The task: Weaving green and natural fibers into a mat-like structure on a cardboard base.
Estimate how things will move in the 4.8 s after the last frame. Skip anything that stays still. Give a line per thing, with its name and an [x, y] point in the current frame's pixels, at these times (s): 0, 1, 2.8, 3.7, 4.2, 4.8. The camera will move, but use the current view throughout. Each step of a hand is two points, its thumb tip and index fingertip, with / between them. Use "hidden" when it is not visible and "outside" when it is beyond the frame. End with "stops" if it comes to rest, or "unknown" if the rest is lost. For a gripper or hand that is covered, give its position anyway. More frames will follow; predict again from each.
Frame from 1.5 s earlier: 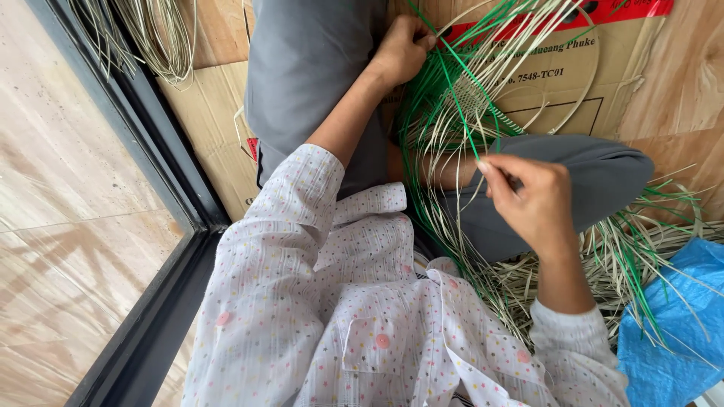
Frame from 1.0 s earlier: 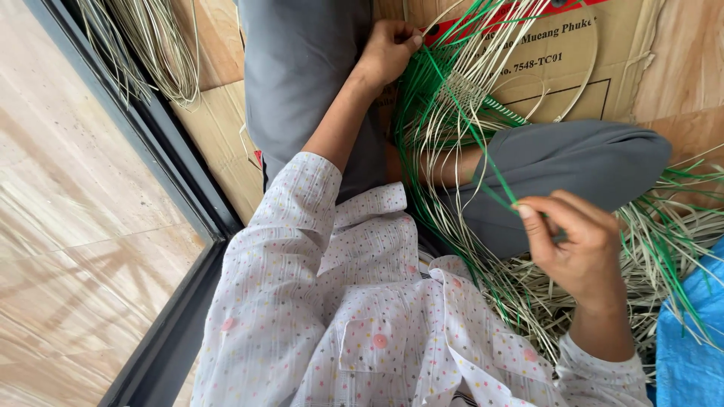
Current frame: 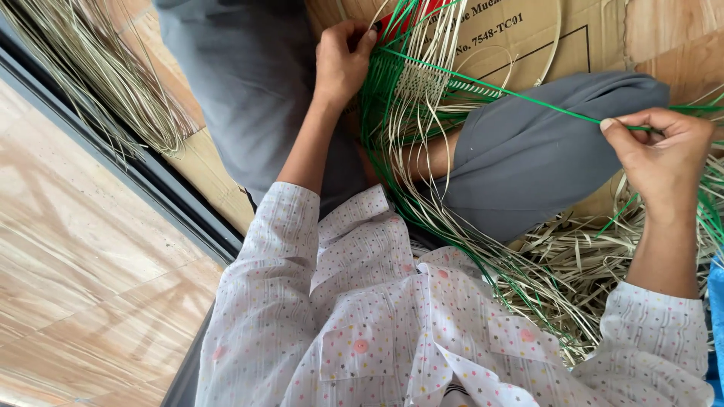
green and natural fiber woven mat: [407, 79] [405, 87] [403, 93] [405, 86] [391, 80] [387, 82]
long green fiber strip: [520, 97] [431, 79] [429, 86] [448, 73] [476, 88] [560, 143]
left hand: [373, 33]/[372, 37] [370, 46]/[370, 52] [368, 51]/[367, 58] [364, 46]/[364, 52] [440, 67]/[451, 66] [433, 62]/[434, 58]
right hand: [606, 119]/[610, 122] [544, 71]/[539, 46] unknown

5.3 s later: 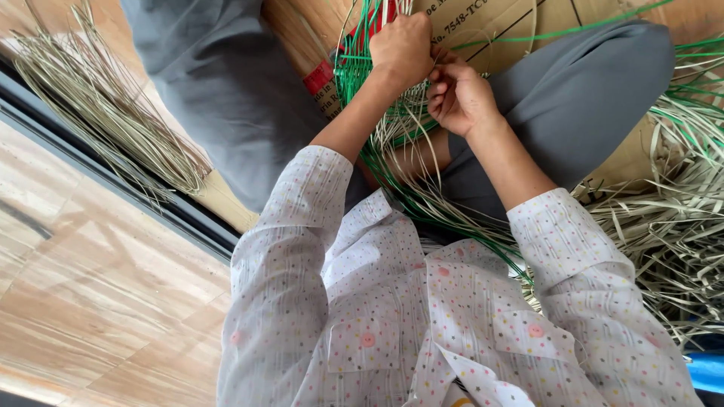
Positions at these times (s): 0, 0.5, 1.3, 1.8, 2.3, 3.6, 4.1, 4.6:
green and natural fiber woven mat: [382, 85] [385, 84] [385, 78] [384, 80] [381, 80] [399, 51] [385, 74] [387, 87]
long green fiber strip: [498, 42] [535, 38] [499, 89] [506, 116] [489, 119] hidden hidden hidden
left hand: [421, 56]/[419, 39] [431, 55]/[434, 54] [431, 78]/[441, 77] [426, 76]/[439, 80] [432, 75]/[443, 74] [447, 66]/[457, 66] [427, 85]/[449, 70] [334, 55]/[336, 54]
right hand: [436, 67]/[435, 52] [457, 62]/[463, 81] [520, 100]/[525, 101] [532, 134]/[544, 146] [520, 135]/[513, 140] [656, 97]/[674, 101] [656, 100]/[669, 115] [515, 39]/[515, 28]

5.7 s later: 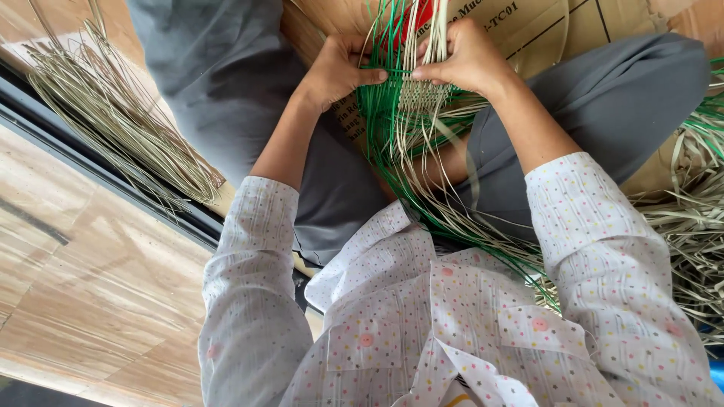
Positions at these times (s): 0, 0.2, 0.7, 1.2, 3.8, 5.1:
left hand: [391, 75]/[386, 62] [391, 76]/[386, 61] [372, 70]/[368, 54] [372, 60]/[362, 57] [367, 53]/[375, 22] [407, 59]/[375, 43]
right hand: [410, 77]/[418, 60] [405, 80]/[415, 68] [404, 73]/[415, 57] [390, 56]/[395, 49] unknown

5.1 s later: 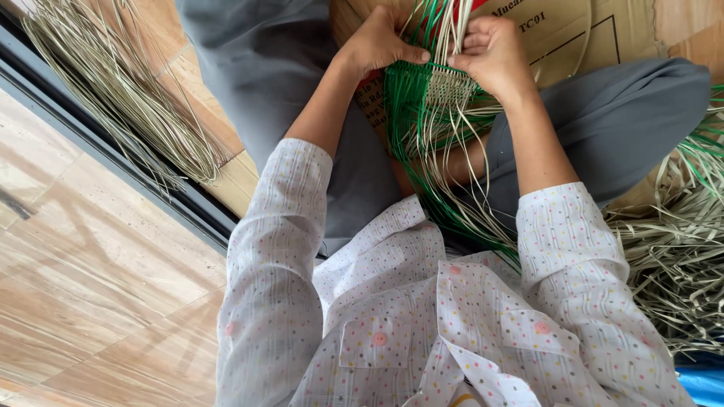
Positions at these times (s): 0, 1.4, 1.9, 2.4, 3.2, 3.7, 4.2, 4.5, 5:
green and natural fiber woven mat: [433, 86] [437, 84] [439, 87] [434, 88] outside outside [438, 167] [442, 157] [447, 168]
left hand: [433, 56]/[407, 35] outside [457, 15]/outside outside outside outside [380, 65]/[378, 58] [393, 45]/[388, 35] [401, 52]/[394, 38]
right hand: [447, 60]/[450, 36] [463, 53]/[451, 36] [499, 4]/outside outside [625, 66]/[628, 65] [629, 79]/[633, 73] [499, 113]/[501, 93] [495, 114]/[497, 96] [493, 96]/[493, 93]

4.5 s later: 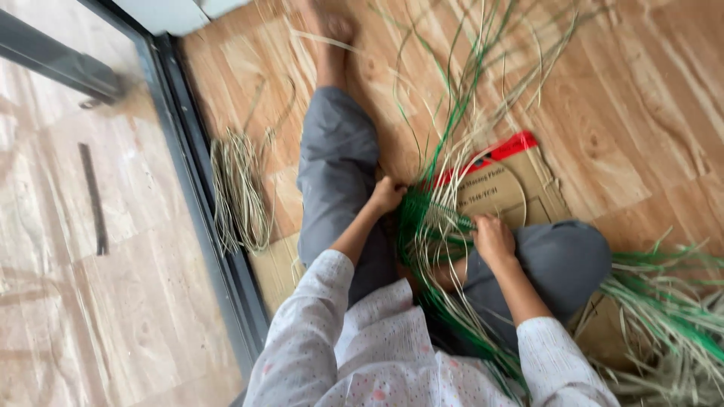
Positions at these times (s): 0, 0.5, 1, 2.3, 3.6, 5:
green and natural fiber woven mat: [430, 215] [433, 225] [433, 220] [442, 178] [442, 155] [415, 181]
long green fiber strip: hidden hidden hidden [453, 214] hidden [484, 211]
left hand: [408, 188]/[406, 185] [412, 190]/[409, 184] [405, 190]/[401, 186] [415, 222]/[438, 191] [417, 164]/[420, 164] [449, 228]/[461, 208]
right hand: [473, 233]/[473, 222] [472, 225]/[472, 225] [468, 224]/[466, 223] [463, 217]/[464, 216] [612, 276]/[616, 272] [501, 211]/[504, 213]

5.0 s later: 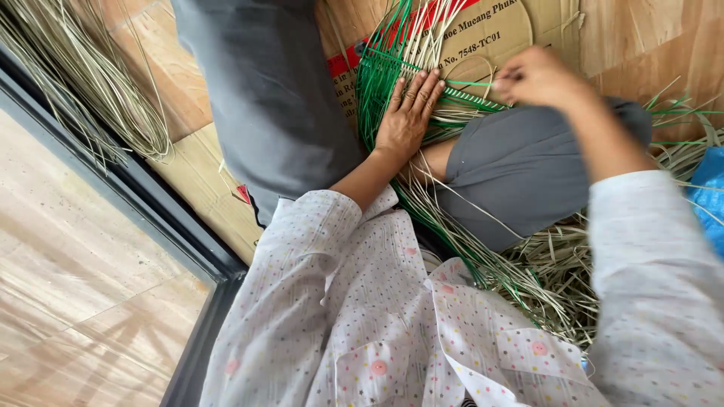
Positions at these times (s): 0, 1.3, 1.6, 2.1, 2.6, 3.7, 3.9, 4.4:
green and natural fiber woven mat: [398, 86] [404, 78] [419, 81] [382, 88] [405, 88] [408, 97] [405, 100] [406, 93]
long green fiber strip: [473, 84] [589, 154] [593, 138] [602, 148] hidden hidden hidden hidden
left hand: [424, 110]/[444, 81] [430, 111]/[446, 82] [377, 53]/[384, 44] [366, 39]/[357, 34] [371, 46]/[360, 34] [412, 44]/[429, 9] [388, 35]/outside [384, 43]/outside
right hand: [496, 85]/[499, 88] [576, 152]/[578, 157] [589, 142]/[592, 144] [623, 155]/[624, 156] [469, 68]/[483, 47] [390, 62]/[393, 42] [376, 55]/[393, 53] [382, 42]/[390, 26]

